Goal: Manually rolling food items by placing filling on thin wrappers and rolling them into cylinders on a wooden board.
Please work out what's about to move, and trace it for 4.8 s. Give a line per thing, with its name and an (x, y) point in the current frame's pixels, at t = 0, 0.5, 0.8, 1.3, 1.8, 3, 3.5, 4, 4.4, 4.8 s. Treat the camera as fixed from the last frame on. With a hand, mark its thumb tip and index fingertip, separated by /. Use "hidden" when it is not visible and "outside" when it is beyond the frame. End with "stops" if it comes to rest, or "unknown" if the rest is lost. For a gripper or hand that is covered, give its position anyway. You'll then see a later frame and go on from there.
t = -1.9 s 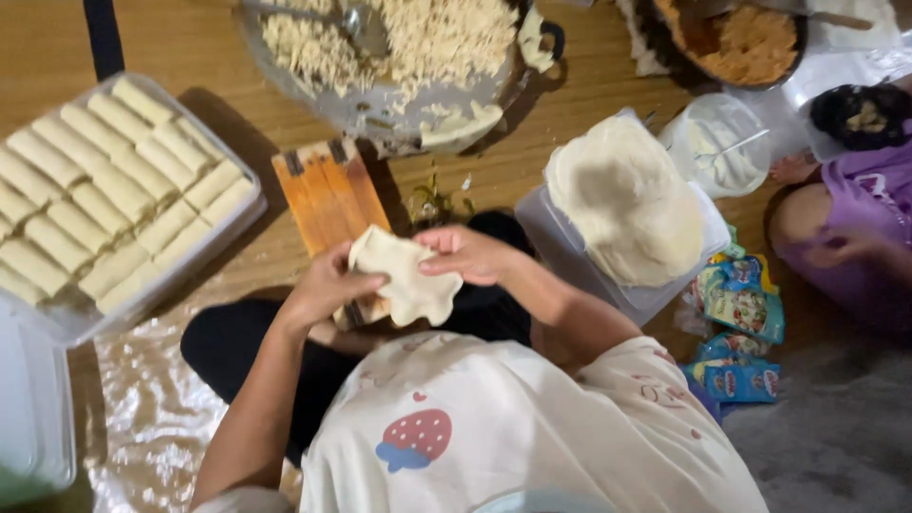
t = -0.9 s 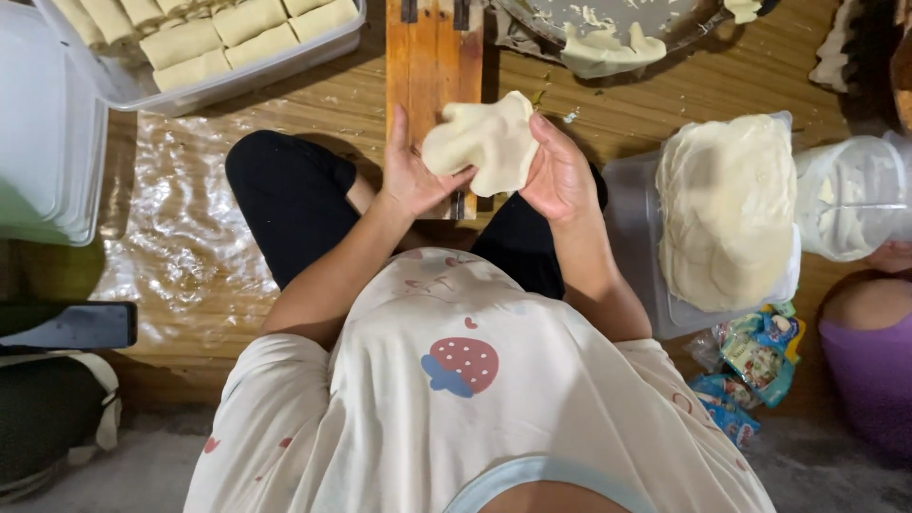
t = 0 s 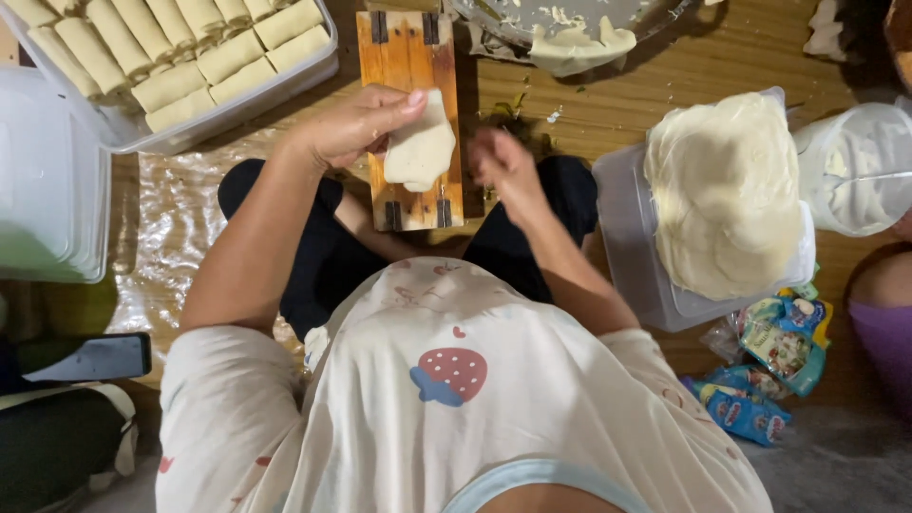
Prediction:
thin pale pastry wrapper: (420, 144) (427, 144) (443, 118) (422, 164) (420, 112) (402, 94) (407, 124) (418, 121) stops
left hand: (420, 105)/(417, 137) (405, 178)/(414, 161) (384, 128)/(393, 116) (432, 143)/(440, 141) (373, 115)/(381, 89) (376, 136)/(387, 116) (416, 192)/(397, 155) (433, 205)/(409, 157) stops
right hand: (476, 157)/(477, 131) (453, 143)/(464, 134) (497, 103)/(505, 94) (490, 74)/(428, 100) (456, 118)/(451, 101) (447, 127)/(435, 115) (447, 171)/(440, 148) outside outside outside

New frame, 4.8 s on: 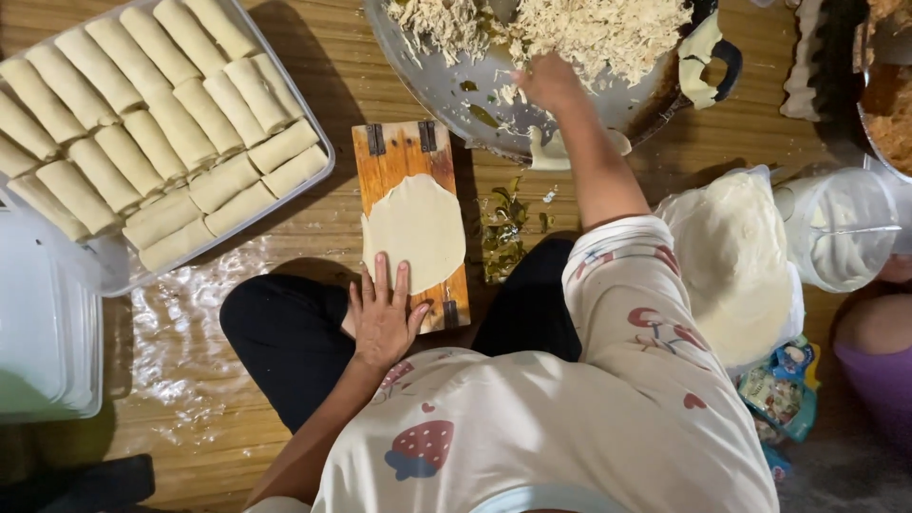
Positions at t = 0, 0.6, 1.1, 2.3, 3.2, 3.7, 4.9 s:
pinch of shredded filling: hidden (545, 112) (507, 110) (395, 250) stops
left hand: (429, 305)/(403, 262) (427, 303)/(402, 261) (429, 303)/(403, 261) (388, 267)/(383, 254) (379, 263)/(383, 249) (389, 253)/(383, 254) (375, 260)/(382, 244)
right hand: (515, 74)/(534, 71) (551, 125)/(537, 108) (501, 101)/(496, 105) (403, 256)/(399, 241) (415, 252)/(406, 250) (411, 245)/(412, 248) (424, 249)/(414, 243)

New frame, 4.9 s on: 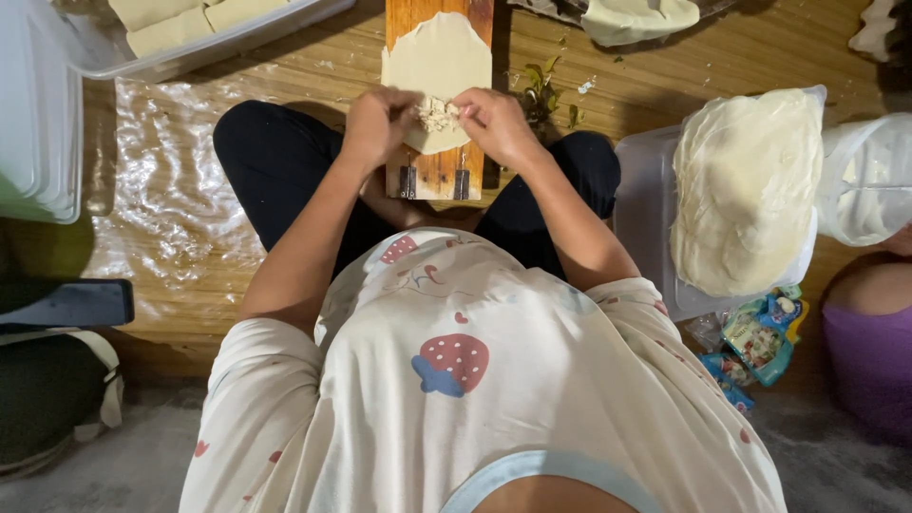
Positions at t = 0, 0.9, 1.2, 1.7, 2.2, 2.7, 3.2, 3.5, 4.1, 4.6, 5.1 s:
left hand: (408, 118)/(419, 101) (406, 120)/(410, 108) (424, 138)/(427, 113) (440, 143)/(440, 141) (437, 125)/(434, 123) (427, 112)/(435, 92) (464, 163)/(469, 119) (464, 160)/(467, 122) (442, 151)/(452, 103) (434, 144)/(420, 95) (394, 124)/(387, 127)
right hand: (467, 119)/(456, 108) (463, 134)/(456, 114) (460, 135)/(453, 108) (459, 155)/(460, 138) (467, 126)/(469, 122) (473, 117)/(476, 99) (481, 122)/(479, 102) (483, 163)/(486, 135) (450, 188)/(480, 154) (472, 171)/(497, 139) (409, 127)/(412, 131)

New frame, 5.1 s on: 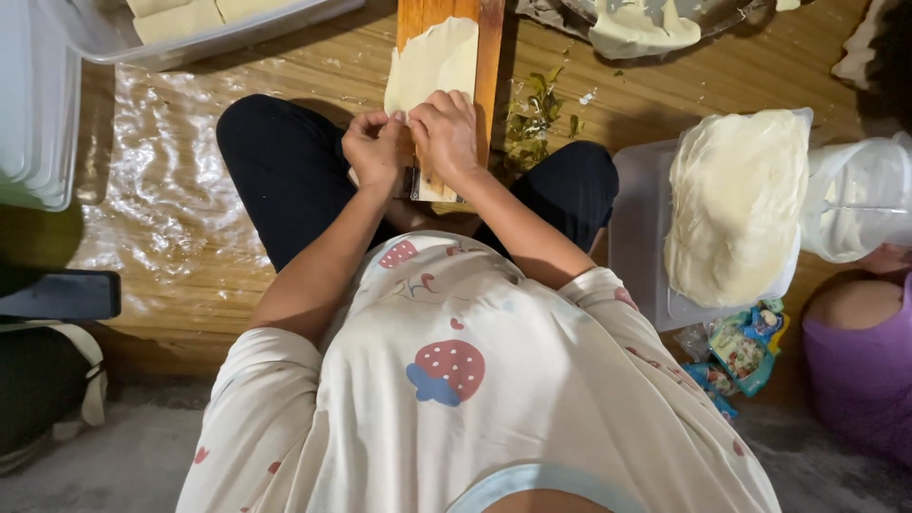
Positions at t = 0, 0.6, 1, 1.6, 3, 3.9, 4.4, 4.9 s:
thin pale pastry wrapper: (433, 71) (437, 71) (437, 70) (442, 77) (455, 73) (465, 60) (460, 43) (464, 28)
left hand: (397, 118)/(389, 121) (427, 123)/(427, 112) (427, 126)/(429, 111) (443, 132)/(435, 109) (448, 131)/(445, 102) (448, 100)/(442, 69) (440, 15)/outside (451, 32)/(450, 17)
right hand: (413, 121)/(416, 125) (430, 76)/(435, 32) (434, 79)/(439, 40) (454, 144)/(460, 121) (464, 119)/(459, 97) (470, 105)/(469, 63) (485, 27)/(474, 21) (476, 44)/(475, 34)

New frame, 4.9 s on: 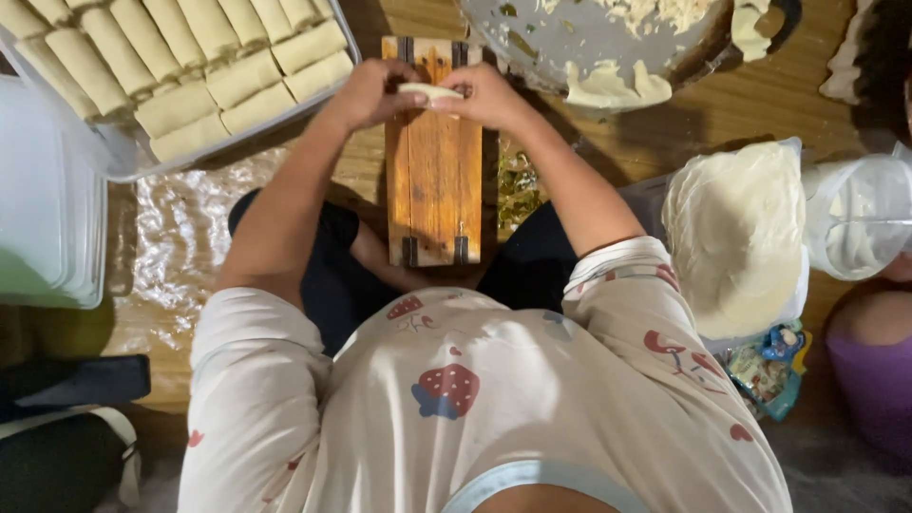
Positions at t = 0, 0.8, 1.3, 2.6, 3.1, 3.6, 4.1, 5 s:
thin pale pastry wrapper: (429, 94) (406, 163) (420, 199) (432, 170) (401, 162) (311, 151) (171, 0) hidden
left hand: (416, 100)/(414, 87) (402, 183)/(391, 126) (403, 189)/(404, 185) (415, 171)/(394, 121) (393, 159)/(383, 154) (303, 145)/(294, 141) outside (307, 101)/(300, 58)
right hand: (440, 107)/(438, 98) (415, 187)/(411, 137) (424, 194)/(425, 195) (429, 197)/(438, 157) (399, 193)/(407, 152) (364, 206)/(365, 173) (426, 208)/(427, 180) (621, 239)/(620, 236)

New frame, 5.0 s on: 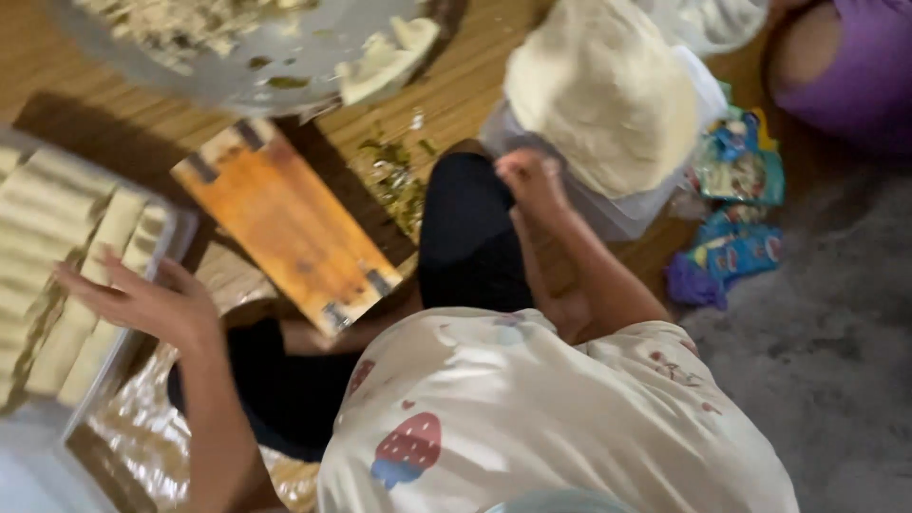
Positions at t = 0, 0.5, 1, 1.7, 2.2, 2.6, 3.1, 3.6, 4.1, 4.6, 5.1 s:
thin pale pastry wrapper: hidden (616, 90) (616, 90) (602, 97) (584, 101) (595, 87) (648, 72) (784, 53) (376, 85) (312, 276) (267, 265)
left hand: (144, 261)/(87, 244) (429, 279)/(439, 261) (427, 283)/(436, 265) (430, 284)/(437, 265) (428, 286)/(435, 268) (427, 287)/(434, 269) (418, 294)/(425, 271) (424, 265)/(429, 249) (426, 118)/(397, 78) (302, 231)/(308, 239) (282, 274)/(278, 254)
right hand: (504, 172)/(503, 169) (570, 108)/(580, 105) (569, 99)/(575, 99) (576, 102)/(578, 99) (605, 82)/(593, 77) (586, 74)/(598, 61) (690, 46)/(691, 51) (846, 1)/(812, 23) (456, 45)/(447, 55) (328, 187)/(345, 206) (342, 238)/(341, 217)

